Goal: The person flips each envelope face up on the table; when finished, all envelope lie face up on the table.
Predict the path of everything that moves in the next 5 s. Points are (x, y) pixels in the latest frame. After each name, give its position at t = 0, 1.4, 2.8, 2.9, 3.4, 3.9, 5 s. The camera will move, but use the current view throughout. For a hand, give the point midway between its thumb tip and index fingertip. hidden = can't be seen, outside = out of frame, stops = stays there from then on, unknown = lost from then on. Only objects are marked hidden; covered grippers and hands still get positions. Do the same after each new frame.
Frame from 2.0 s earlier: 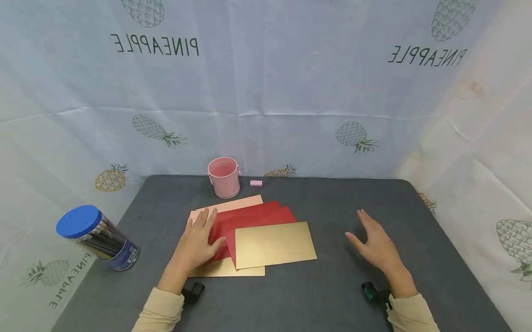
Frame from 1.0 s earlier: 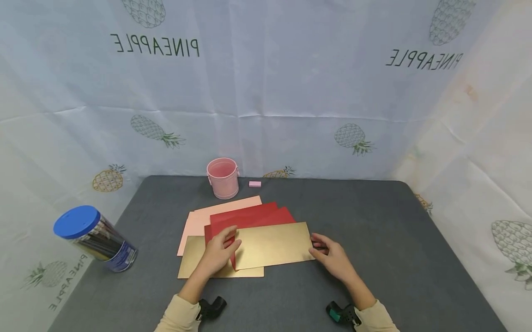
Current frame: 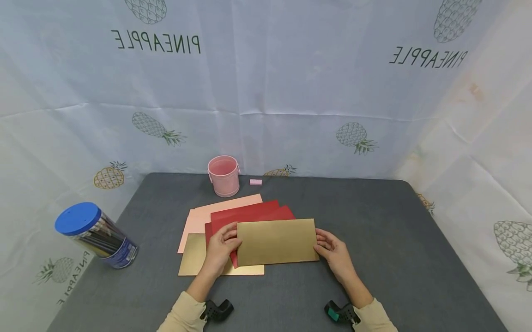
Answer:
gold envelope: (277, 242) (275, 190) (289, 209) (289, 211) (311, 214) (348, 207) (362, 205)
left hand: (238, 233) (290, 207) (254, 205) (254, 206) (279, 208) (321, 200) (335, 201)
right hand: (315, 241) (298, 210) (326, 202) (325, 202) (345, 205) (380, 200) (395, 202)

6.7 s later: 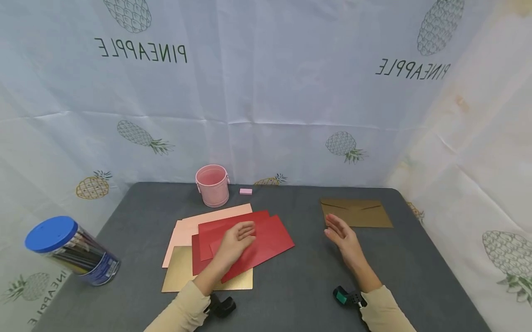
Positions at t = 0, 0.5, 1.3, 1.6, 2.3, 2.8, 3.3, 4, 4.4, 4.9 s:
red envelope: (254, 246) (254, 246) (250, 248) (252, 249) (253, 246) (253, 245) (255, 232) (268, 197) (278, 195) (286, 211)
left hand: (254, 232) (214, 239) (209, 244) (209, 244) (213, 245) (214, 245) (214, 227) (286, 212) (271, 209) (257, 208)
right hand: (330, 224) (297, 233) (290, 236) (292, 236) (292, 237) (292, 236) (297, 228) (289, 213) (273, 226) (307, 211)

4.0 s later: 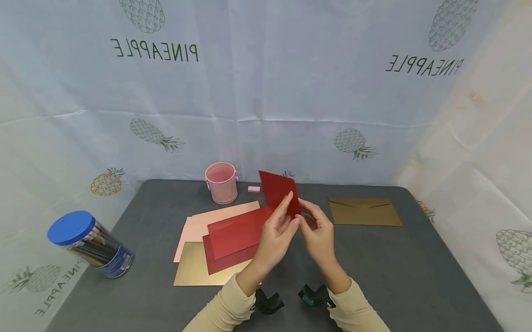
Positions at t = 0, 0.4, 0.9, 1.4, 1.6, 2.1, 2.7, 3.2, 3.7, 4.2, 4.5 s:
red envelope: (279, 193) (290, 191) (297, 208) (298, 216) (299, 220) (305, 223) (353, 236) (372, 228) (371, 224) stops
left hand: (295, 209) (281, 206) (266, 205) (265, 211) (266, 215) (273, 220) (322, 229) (342, 222) (343, 219) (340, 221) (338, 221)
right hand: (298, 210) (282, 223) (316, 209) (333, 212) (334, 214) (340, 217) (384, 231) (404, 222) stops

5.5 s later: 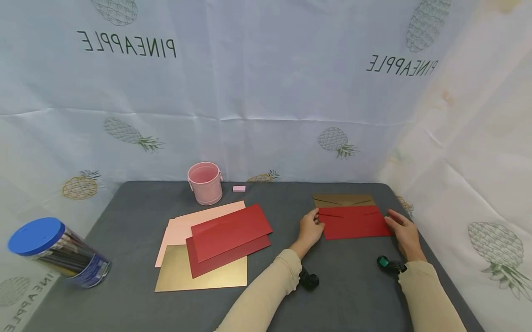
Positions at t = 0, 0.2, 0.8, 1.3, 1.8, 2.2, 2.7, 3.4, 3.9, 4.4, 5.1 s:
left hand: (322, 217) (319, 218) (264, 230) (213, 224) (186, 228) (187, 230) (188, 225) stops
right hand: (391, 215) (392, 215) (351, 217) (298, 224) (270, 225) stops

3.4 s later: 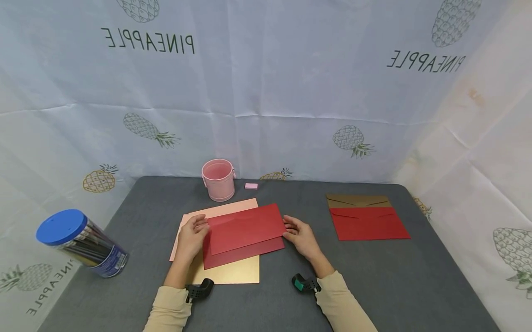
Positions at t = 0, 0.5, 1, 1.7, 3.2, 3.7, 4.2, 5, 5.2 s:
red envelope: (245, 229) (246, 225) (243, 223) (243, 223) (281, 193) (288, 205) (293, 210) (295, 215) (306, 221)
left hand: (204, 221) (206, 220) (203, 218) (204, 218) (266, 201) (252, 200) (253, 203) (257, 209) (269, 215)
right hand: (284, 227) (284, 226) (281, 226) (282, 225) (270, 225) (311, 203) (335, 200) (336, 207) (343, 213)

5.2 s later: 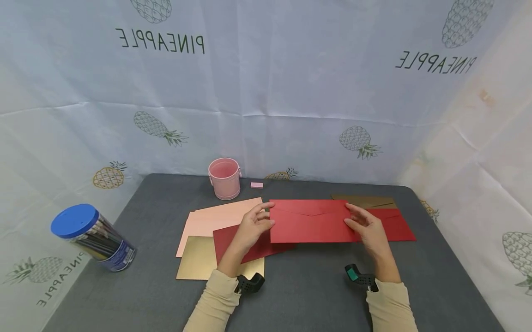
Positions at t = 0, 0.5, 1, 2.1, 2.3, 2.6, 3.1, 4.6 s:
red envelope: (312, 220) (358, 245) (382, 240) stops
left hand: (274, 214) (323, 238) (349, 235) (348, 236) (349, 237) (350, 241) (347, 235) (223, 232)
right hand: (349, 213) (393, 238) (418, 233) (416, 235) (415, 236) (416, 236) (419, 234) (306, 237)

